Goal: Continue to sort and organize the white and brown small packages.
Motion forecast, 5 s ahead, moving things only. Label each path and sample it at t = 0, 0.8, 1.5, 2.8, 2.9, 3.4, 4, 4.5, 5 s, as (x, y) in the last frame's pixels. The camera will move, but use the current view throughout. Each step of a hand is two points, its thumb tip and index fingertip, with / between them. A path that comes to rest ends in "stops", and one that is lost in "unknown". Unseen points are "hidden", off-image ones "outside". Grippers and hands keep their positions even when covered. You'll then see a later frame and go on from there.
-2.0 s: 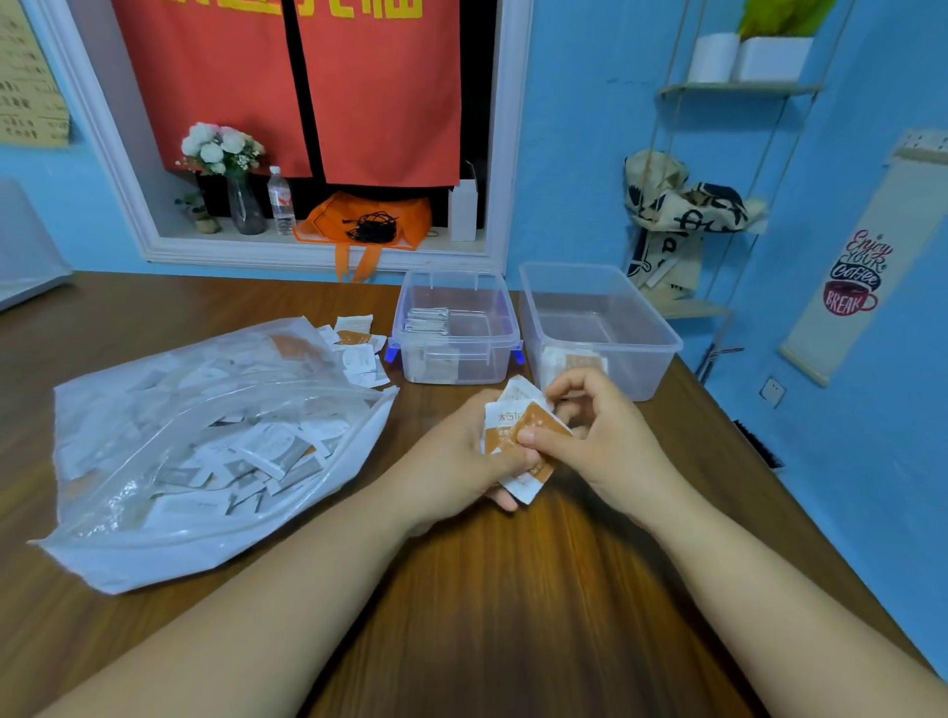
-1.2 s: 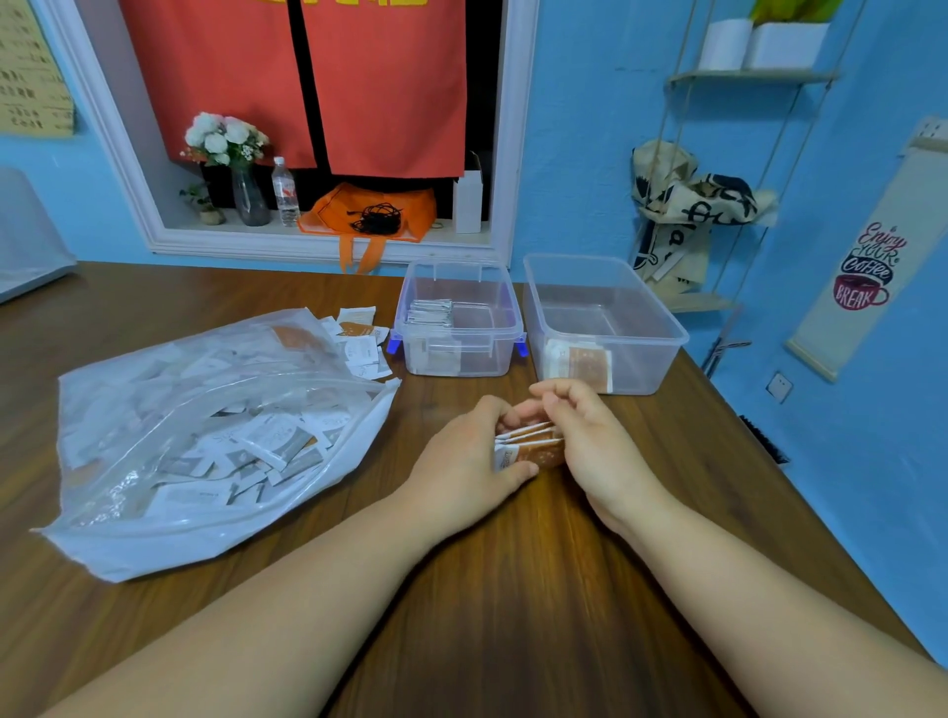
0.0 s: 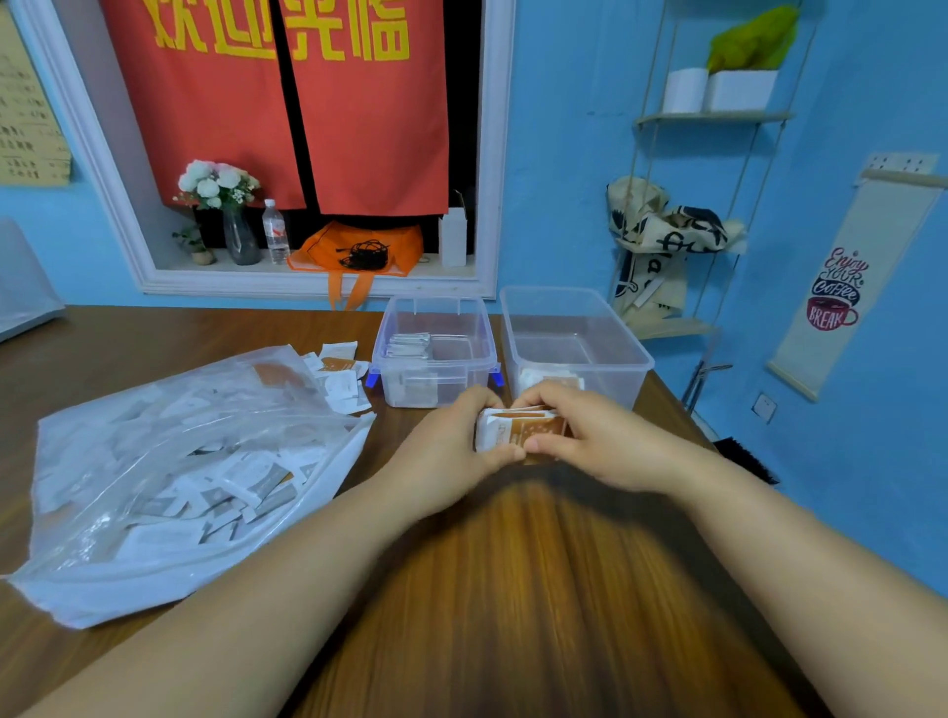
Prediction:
stack of brown and white packets: (520, 431) (596, 394) (559, 322) (554, 377) (550, 378) (554, 378) (553, 375) (550, 375) (546, 368)
large clear plastic tub: (573, 345) (582, 330) (591, 319) (590, 311) (591, 310) (593, 311) (589, 308) stops
left hand: (528, 445)/(511, 409) (521, 348)/(515, 351) (526, 378)/(518, 350) (530, 379)/(522, 352) (529, 381)/(523, 352) (531, 381)/(525, 354) (528, 380)/(521, 350) (525, 378)/(518, 345) (525, 366)/(516, 333)
right hand: (515, 440)/(505, 416) (591, 399)/(583, 373) (561, 322)/(557, 305) (549, 387)/(536, 366) (547, 373)/(536, 360) (554, 403)/(554, 363) (555, 393)/(572, 354) (565, 382)/(574, 361) (535, 415)/(537, 348)

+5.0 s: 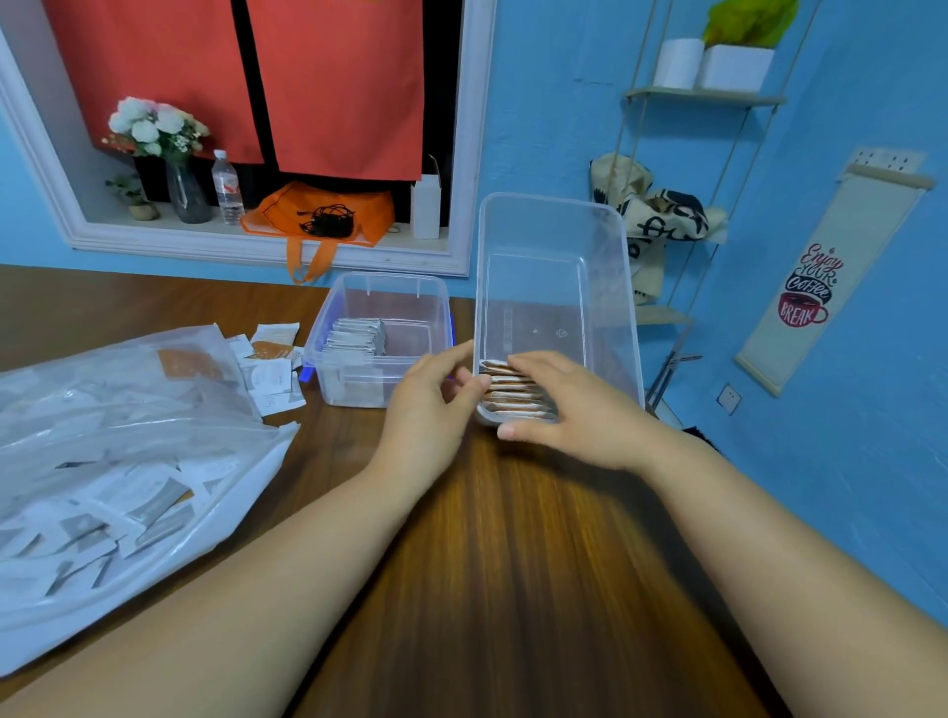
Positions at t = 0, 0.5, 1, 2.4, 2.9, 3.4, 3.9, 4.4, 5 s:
large clear plastic tub: (555, 308) (545, 343) stops
stack of white packets: hidden hidden hidden hidden (95, 509) (145, 461) (43, 462) (62, 471) (45, 467)
left hand: (482, 369)/(475, 329) (488, 391)/(483, 334) (469, 374)/(469, 323) (141, 546)/(130, 466) (44, 497)/(91, 490) (146, 470)/(165, 456) (17, 477)/(20, 442) (46, 481)/(52, 449) (23, 481)/(41, 442)
right hand: (491, 427)/(498, 347) (511, 408)/(496, 364) (503, 395)/(485, 339) (136, 570)/(154, 492) (235, 472)/(243, 495) (176, 466)/(191, 451) (177, 530)/(183, 489) (152, 574)/(196, 497) (175, 412)/(170, 393)

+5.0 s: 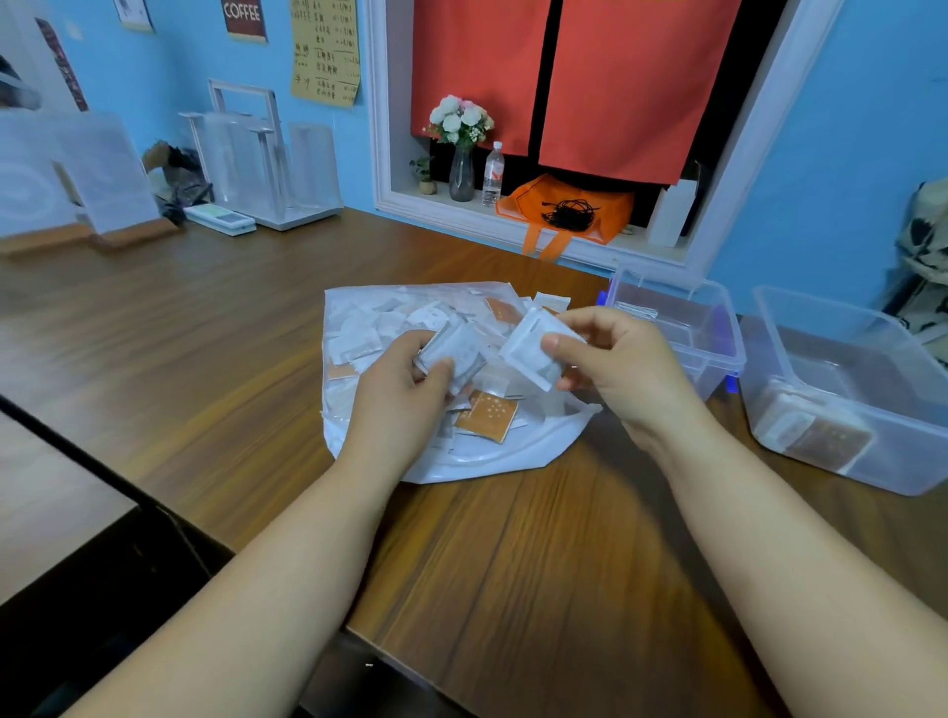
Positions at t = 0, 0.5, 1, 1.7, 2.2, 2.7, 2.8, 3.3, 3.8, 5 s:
stack of white packets: (452, 352) (385, 328) (394, 345) (394, 347) (395, 354) (408, 358) (407, 358) (408, 360) (385, 345) (655, 386)
left hand: (443, 356)/(450, 335) (381, 333)/(383, 313) (388, 352)/(385, 323) (388, 351)/(390, 328) (388, 358)/(390, 331) (405, 363)/(409, 339) (403, 363)/(406, 340) (403, 364)/(407, 339) (383, 351)/(383, 327) (629, 364)/(652, 349)
right hand: (542, 339)/(543, 323) (478, 368)/(473, 382) (431, 387)/(451, 365) (450, 385)/(453, 392) (490, 391)/(511, 401) (459, 405)/(469, 408) (460, 409)/(471, 419) (481, 436)/(487, 415) (443, 418)/(442, 380) (666, 399)/(678, 357)

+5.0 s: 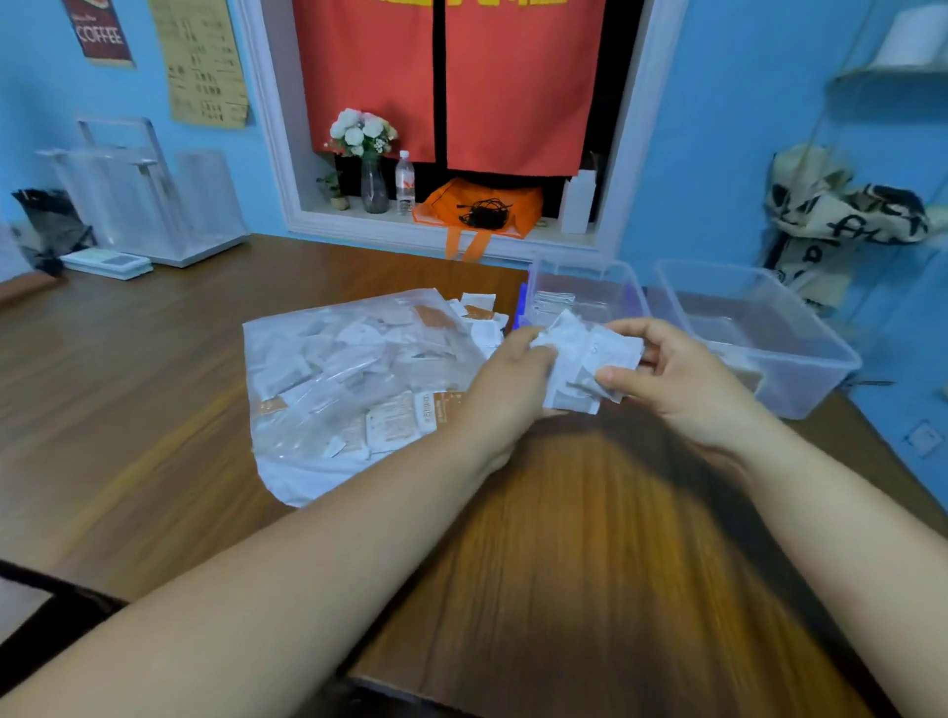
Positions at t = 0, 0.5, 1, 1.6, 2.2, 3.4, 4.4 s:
stack of white packets: (581, 364) (659, 407) (643, 421) (639, 415) (604, 278) (554, 285) hidden
left hand: (554, 348)/(572, 331) (654, 413)/(658, 380) (635, 423)/(637, 380) (638, 414)/(626, 386) (600, 285)/(587, 262) (589, 328)/(540, 278) (485, 300)/(494, 300)
right hand: (592, 374)/(596, 335) (657, 422)/(665, 363) (642, 430)/(628, 378) (635, 420)/(627, 377) (600, 295)/(595, 268) (551, 285)/(550, 288) (519, 288)/(511, 289)

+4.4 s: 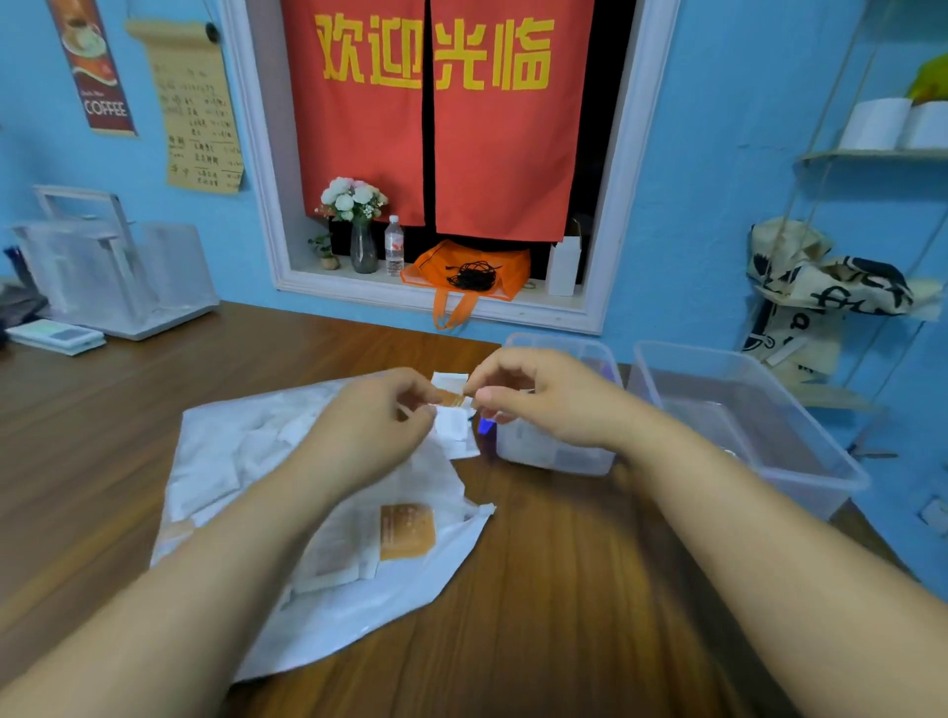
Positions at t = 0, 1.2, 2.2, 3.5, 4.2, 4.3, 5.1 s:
plastic zip bag of packets: (311, 518) (311, 518) (330, 496) (296, 487) stops
stack of brown and white packets: hidden (289, 532) (183, 509) (547, 499) (567, 522) (556, 510) (586, 546)
left hand: (436, 405)/(447, 404) (298, 485)/(313, 474) (205, 481)/(197, 467) (512, 460)/(537, 447) (537, 492)/(553, 479) (520, 481)/(537, 468) (591, 540)/(590, 512)
right hand: (473, 393)/(464, 395) (394, 497)/(388, 495) (258, 549)/(326, 539) (597, 494)/(580, 477) (636, 502)/(630, 505) (640, 504)/(633, 505) (584, 551)/(576, 473)

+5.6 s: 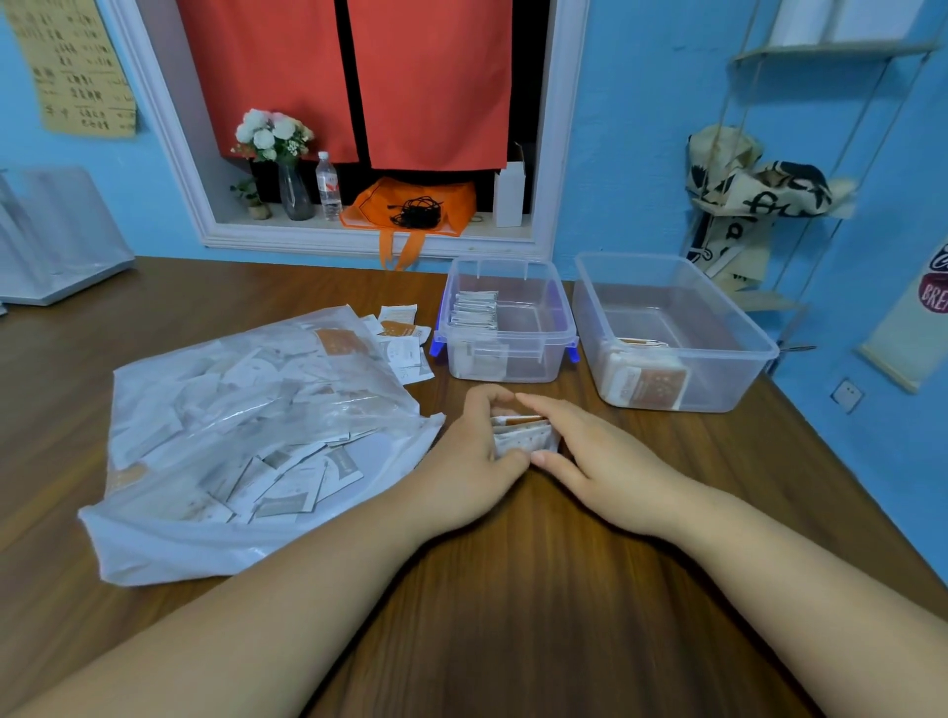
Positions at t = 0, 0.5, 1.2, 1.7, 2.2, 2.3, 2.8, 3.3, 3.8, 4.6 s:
stack of brown and white packets: (523, 435) (531, 434) (662, 299) (633, 312) (632, 332) (634, 339) stops
left hand: (527, 442)/(518, 387) (528, 438)/(515, 405) (642, 315)/(617, 272) (644, 353)/(613, 327) (640, 357)/(616, 310) (640, 355)/(613, 317) (641, 352)/(622, 307) (444, 382)/(450, 392) (321, 513)/(302, 469) (236, 403)/(251, 438)
right hand: (521, 447)/(507, 385) (525, 445)/(512, 406) (655, 313)/(639, 278) (636, 319)/(622, 303) (618, 324)/(610, 328) (622, 331)/(612, 335) (622, 329)/(608, 336) (478, 368)/(455, 370) (346, 473)/(337, 456) (349, 410)/(331, 417)

